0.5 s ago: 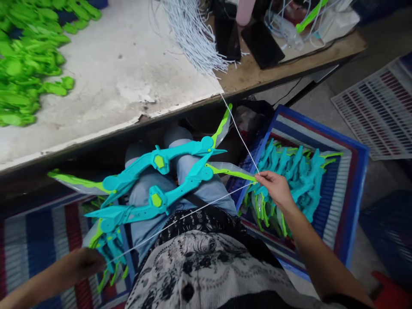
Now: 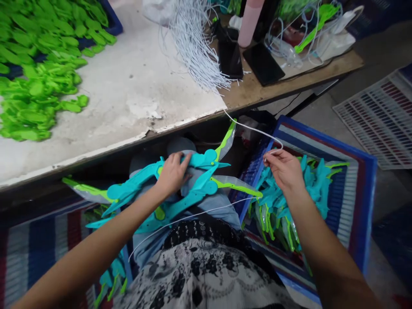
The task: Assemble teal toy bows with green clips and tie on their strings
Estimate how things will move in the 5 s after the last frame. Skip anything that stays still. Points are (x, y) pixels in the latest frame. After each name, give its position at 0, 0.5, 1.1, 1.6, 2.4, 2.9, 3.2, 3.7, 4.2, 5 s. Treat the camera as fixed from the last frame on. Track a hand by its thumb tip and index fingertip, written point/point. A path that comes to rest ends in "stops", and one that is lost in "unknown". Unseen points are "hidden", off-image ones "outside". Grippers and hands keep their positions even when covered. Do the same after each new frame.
teal toy bow with green tips: (159, 172) (164, 176) (154, 171) (155, 171) (152, 169) (158, 168) (166, 170) (169, 166) (171, 165) (167, 165)
white string: (257, 130) (253, 123) (238, 134) (230, 135) (223, 138) (223, 153) (150, 184) (150, 202) (120, 205) (112, 202)
left hand: (191, 171)/(193, 152) (172, 162)/(177, 159) (199, 158)/(192, 144) (200, 157)/(193, 143) (249, 156)/(249, 162) (187, 158)/(185, 164) (14, 212)/(11, 227) (109, 219)/(123, 216) (8, 222)/(29, 215) outside/(18, 205)
right hand: (264, 154)/(268, 154) (248, 144)/(250, 144) (254, 157)/(255, 158) (251, 160)/(250, 160) (247, 158)/(245, 155) (248, 158)/(258, 142) (247, 160)/(258, 144) (146, 187)/(130, 184) (148, 175)/(143, 169) (148, 176)/(142, 170)

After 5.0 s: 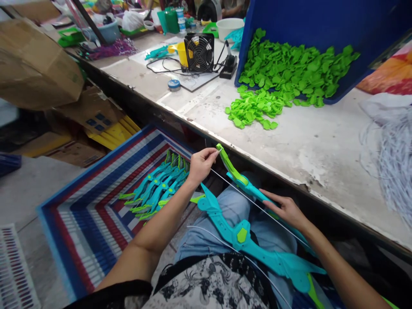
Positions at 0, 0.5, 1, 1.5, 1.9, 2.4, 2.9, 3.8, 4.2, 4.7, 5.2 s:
teal toy bow with green tips: (274, 206) (278, 210) (270, 214) (255, 205) (276, 226) (284, 229) (284, 233) (281, 224) (278, 221) stops
teal toy bow with green tips: (242, 235) (242, 235) (242, 235) (242, 235) (242, 235) (242, 235) (242, 235) (242, 235) (242, 235) (233, 236) (256, 259)
white string: (248, 257) (248, 257) (248, 257) (248, 257) (248, 257) (248, 257) (248, 257) (248, 257) (248, 257) (240, 274) (243, 283)
white string: (261, 209) (264, 210) (252, 214) (215, 146) (254, 218) (283, 244) (288, 254) (284, 252) (219, 178) (221, 201) (221, 201)
left hand: (218, 152)/(219, 154) (224, 151)/(222, 149) (219, 157)/(217, 155) (217, 156)/(223, 161) (207, 150)/(206, 152) (215, 155)/(214, 157) (216, 158)/(219, 156) (216, 168)/(221, 167) (195, 225)/(195, 215) (187, 221)/(183, 232) (189, 213)/(193, 211)
right hand: (265, 202)/(259, 190) (260, 192)/(256, 181) (215, 157)/(219, 160) (232, 129)/(233, 135) (211, 160)/(209, 160) (215, 155)/(210, 149) (220, 156)/(216, 154) (223, 167)/(221, 168) (225, 170)/(222, 169) (191, 202)/(186, 190) (204, 209)/(201, 198)

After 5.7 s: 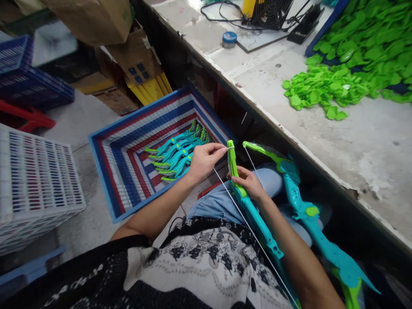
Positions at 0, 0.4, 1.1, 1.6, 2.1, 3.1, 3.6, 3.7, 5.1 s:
teal toy bow with green tips: (310, 212) (310, 212) (310, 212) (310, 212) (310, 212) (310, 212) (310, 212) (310, 212) (222, 168)
teal toy bow with green tips: (269, 240) (269, 241) (266, 244) (251, 219) (260, 227) (266, 236) (265, 238) (268, 238) (210, 174)
white string: (256, 239) (257, 239) (251, 234) (256, 205) (261, 227) (254, 222) (246, 224) (246, 224) (237, 151)
white string: (256, 172) (256, 172) (256, 172) (256, 172) (256, 172) (256, 172) (256, 172) (256, 172) (245, 154)
left hand: (228, 148)/(228, 150) (231, 148)/(229, 149) (231, 150)/(229, 146) (245, 139)/(247, 144) (237, 123)/(232, 128) (241, 135)/(239, 137) (233, 143)/(236, 144) (210, 145)/(215, 141) (213, 161)/(219, 159)
right hand: (232, 179)/(229, 169) (231, 179)/(228, 168) (231, 144)/(231, 147) (259, 127)/(260, 128) (238, 131)/(236, 133) (243, 133)/(239, 135) (245, 141)/(242, 143) (268, 160)/(265, 157) (241, 150)/(240, 150)

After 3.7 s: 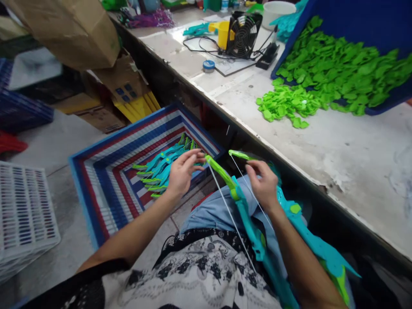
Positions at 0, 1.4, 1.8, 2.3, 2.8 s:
teal toy bow with green tips: (294, 209) (210, 178) (148, 160) (163, 155) (167, 158)
teal toy bow with green tips: (257, 240) (200, 185) (138, 167) (157, 158) (162, 161)
white string: (237, 230) (223, 161) (127, 159) (149, 154) (156, 157)
white string: (265, 215) (225, 158) (137, 152) (154, 151) (161, 154)
left hand: (196, 158)/(201, 154) (202, 172)/(208, 169) (137, 173)/(135, 168) (155, 163)/(153, 160) (160, 165)/(159, 163)
right hand: (250, 167)/(248, 164) (227, 160)/(227, 160) (196, 127)/(197, 125) (197, 129)/(198, 121) (197, 129)/(198, 120)

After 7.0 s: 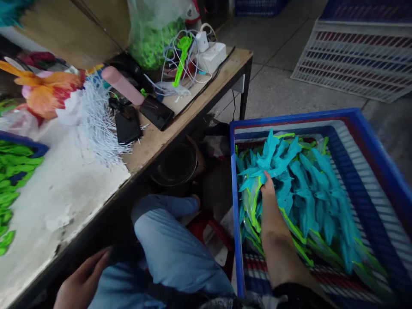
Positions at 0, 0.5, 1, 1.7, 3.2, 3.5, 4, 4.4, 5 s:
teal toy bow with green tips: (274, 159) (252, 199) outside (88, 296) (69, 306) (81, 297) (87, 291) (106, 276) (96, 277)
teal toy bow with green tips: (265, 163) (233, 205) outside outside stops
teal toy bow with green tips: (257, 176) (303, 219) outside outside outside outside outside outside outside
small green clip: hidden hidden hidden hidden (35, 247) (44, 245) (43, 243) (15, 282) (90, 286)
left hand: (116, 246)/(120, 246) (213, 213)/(209, 139) outside (110, 284)/(101, 263) outside (92, 304)/(82, 282) outside/(114, 289) (100, 268)/(108, 265) (91, 274)/(96, 277)
right hand: (266, 170)/(260, 169) (213, 243)/(218, 194) outside outside (14, 248)/(32, 234) (34, 240)/(51, 235) (44, 247)/(59, 231) (26, 286)/(40, 267) (99, 283)/(102, 271)

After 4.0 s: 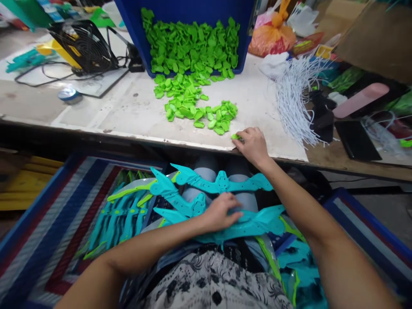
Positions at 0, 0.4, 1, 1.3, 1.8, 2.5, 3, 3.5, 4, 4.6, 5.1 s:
teal toy bow with green tips: (222, 182) (222, 183) (223, 179) (221, 178) (218, 174) (215, 170) (215, 170) (215, 170) (213, 170) (221, 173) (227, 171)
small green clip: (235, 136) (229, 146) (223, 181) (222, 180) (220, 174) (221, 170) stops
white string: hidden hidden hidden hidden (303, 137) (314, 179) (325, 167) (320, 168) (309, 168) (235, 191) (238, 209)
left hand: (238, 208)/(240, 201) (224, 176)/(222, 177) (228, 176)/(220, 177) (225, 177)/(221, 177) (223, 171)/(219, 170) (259, 184)/(258, 185) (286, 188)/(289, 190) (295, 191)/(299, 190) (291, 189)/(290, 193) (171, 184)/(167, 191) (200, 181)/(203, 186)
right hand: (234, 139)/(236, 137) (229, 153)/(228, 147) (223, 184)/(223, 178) (221, 185)/(223, 169) (296, 145)/(292, 144) (318, 196)/(313, 195) (311, 186)/(307, 187) (308, 188)/(304, 188) (300, 189)/(306, 181) (304, 194)/(312, 182) (201, 180)/(196, 174)

